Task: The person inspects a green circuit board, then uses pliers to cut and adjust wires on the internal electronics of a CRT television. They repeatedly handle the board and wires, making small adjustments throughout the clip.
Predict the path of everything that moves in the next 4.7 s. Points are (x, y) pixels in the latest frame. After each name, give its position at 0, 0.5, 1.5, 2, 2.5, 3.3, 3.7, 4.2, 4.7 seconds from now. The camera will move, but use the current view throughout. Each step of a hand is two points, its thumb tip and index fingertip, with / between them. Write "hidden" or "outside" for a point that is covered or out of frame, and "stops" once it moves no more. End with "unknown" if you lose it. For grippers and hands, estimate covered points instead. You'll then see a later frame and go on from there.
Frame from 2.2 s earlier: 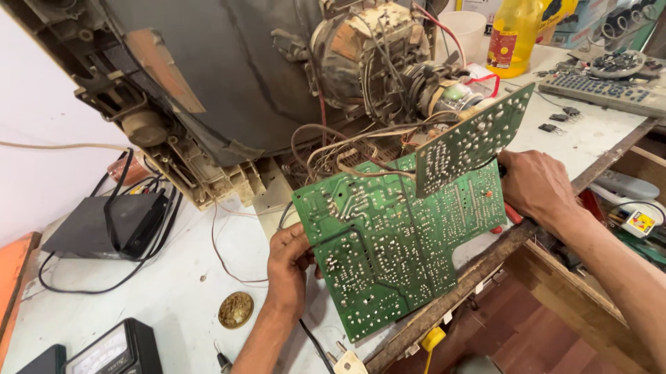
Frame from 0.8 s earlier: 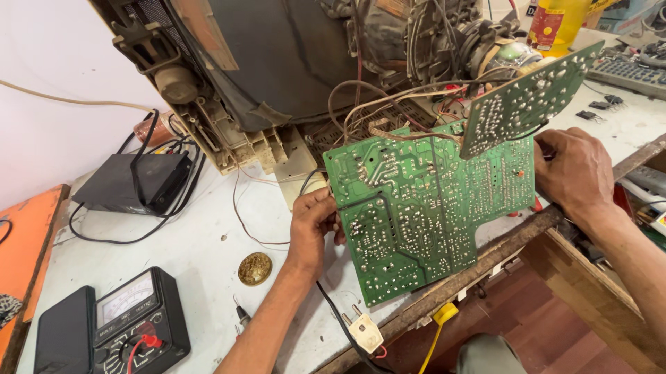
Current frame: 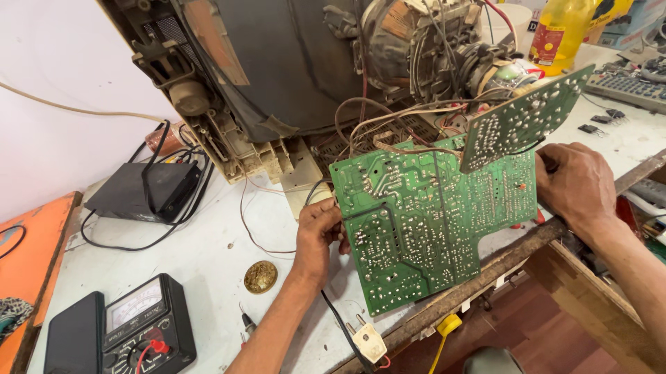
right hand: (532, 156)/(539, 159) (531, 158)/(540, 162) (531, 158)/(539, 162) (532, 157)/(540, 162) (531, 157)/(539, 161) (532, 157)/(537, 156) (532, 157)/(538, 157) (532, 157)/(538, 156) (524, 169)/(530, 154)

